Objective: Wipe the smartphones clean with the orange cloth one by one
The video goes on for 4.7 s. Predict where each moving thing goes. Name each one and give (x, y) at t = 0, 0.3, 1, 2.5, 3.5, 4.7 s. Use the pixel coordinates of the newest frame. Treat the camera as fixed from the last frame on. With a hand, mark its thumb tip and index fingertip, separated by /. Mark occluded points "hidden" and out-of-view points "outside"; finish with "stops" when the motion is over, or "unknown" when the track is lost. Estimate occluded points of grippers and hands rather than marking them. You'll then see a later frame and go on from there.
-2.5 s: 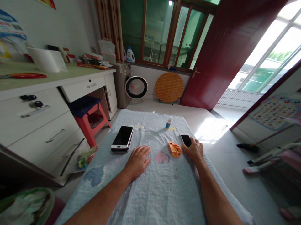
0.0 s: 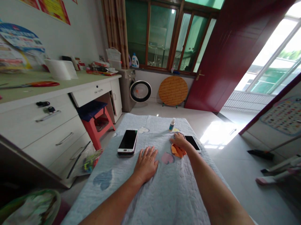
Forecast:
orange cloth: (178, 151) (178, 152) (169, 154) (168, 155) (168, 152) (164, 162)
white smartphone with black screen: (128, 141) (128, 141) (130, 141) (152, 149) (157, 158) (159, 159)
left hand: (157, 161)/(158, 151) (157, 162)/(157, 152) (138, 146)/(130, 136) (153, 157)/(149, 143) (159, 176)/(156, 154) (161, 177)/(156, 154)
right hand: (170, 139)/(174, 136) (173, 142)/(173, 137) (171, 155)/(167, 153) (170, 157)/(166, 156) (170, 152)/(167, 152) (168, 163)/(163, 165)

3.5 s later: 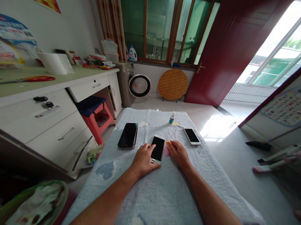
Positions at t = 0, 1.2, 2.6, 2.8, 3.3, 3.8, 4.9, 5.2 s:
orange cloth: (168, 144) (164, 153) (155, 138) (154, 138) (158, 138) (154, 159) (159, 151) (164, 145)
left hand: (159, 166)/(157, 146) (162, 167)/(156, 146) (164, 168)/(157, 149) (164, 167)/(157, 148) (164, 168)/(156, 146) (160, 167)/(155, 140) (161, 167)/(158, 145) (159, 166)/(157, 147)
right hand: (170, 144)/(167, 144) (168, 154)/(164, 156) (156, 137)/(155, 138) (156, 137)/(155, 138) (159, 138)/(158, 139) (156, 158)/(152, 159) (162, 150)/(158, 152) (166, 145)/(164, 145)

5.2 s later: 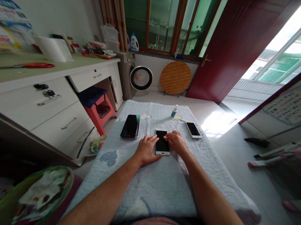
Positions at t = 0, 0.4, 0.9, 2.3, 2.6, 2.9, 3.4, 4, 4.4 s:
orange cloth: (166, 137) (165, 137) (164, 147) (160, 151) (161, 146) (162, 130) (155, 129) (166, 128) (161, 128)
right hand: (168, 137)/(165, 138) (167, 137)/(165, 136) (166, 148)/(162, 148) (163, 151)/(161, 151) (162, 146)/(161, 146) (163, 130)/(163, 130) (155, 128)/(156, 130) (167, 128)/(166, 130) (162, 127)/(162, 129)

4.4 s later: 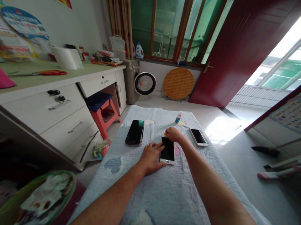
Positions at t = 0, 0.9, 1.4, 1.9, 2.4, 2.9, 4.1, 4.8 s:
orange cloth: (165, 134) (161, 150) (169, 161) (161, 159) (175, 162) (172, 146) (170, 136) (161, 153)
left hand: (166, 165)/(165, 147) (166, 165)/(162, 141) (168, 167)/(165, 147) (164, 163)/(165, 147) (168, 166)/(165, 147) (168, 167)/(166, 147) (167, 165)/(165, 147) (167, 165)/(161, 139)
right hand: (166, 133)/(166, 136) (162, 149)/(160, 151) (171, 161)/(168, 164) (164, 158)/(161, 161) (177, 162)/(174, 164) (172, 145)/(172, 146) (170, 135)/(170, 136) (163, 153)/(160, 154)

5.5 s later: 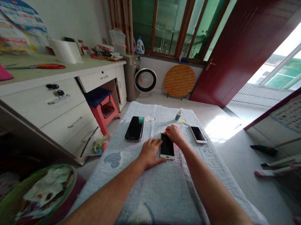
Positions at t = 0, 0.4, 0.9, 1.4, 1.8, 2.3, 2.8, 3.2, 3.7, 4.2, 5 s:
orange cloth: (165, 133) (165, 140) (166, 156) (170, 135) (162, 131) (171, 132) (173, 143) (176, 156) (172, 146) (170, 130) (160, 131)
right hand: (167, 132)/(165, 132) (166, 141)/(164, 141) (168, 156)/(166, 157) (171, 135)/(170, 136) (162, 131)/(162, 132) (170, 131)/(172, 134) (173, 142)/(174, 147) (176, 154)/(176, 161) (172, 146)/(171, 147) (171, 130)/(171, 131) (161, 129)/(160, 131)

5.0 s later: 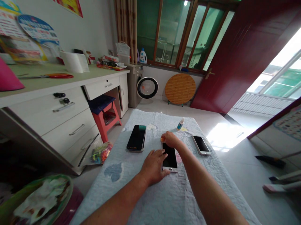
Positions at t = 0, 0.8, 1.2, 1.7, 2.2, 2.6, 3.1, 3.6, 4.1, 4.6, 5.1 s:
orange cloth: (162, 140) (161, 140) (172, 140) (177, 154) (181, 170) (172, 157) (167, 138) (162, 139) (176, 144) (175, 147) (179, 168)
right hand: (164, 139)/(162, 140) (162, 139)/(162, 140) (173, 140)/(172, 143) (177, 152)/(177, 160) (180, 171)/(183, 179) (173, 157)/(173, 161) (168, 138)/(167, 138) (163, 139)/(162, 140) (176, 143)/(175, 145) (176, 146)/(175, 151) (178, 167)/(180, 174)

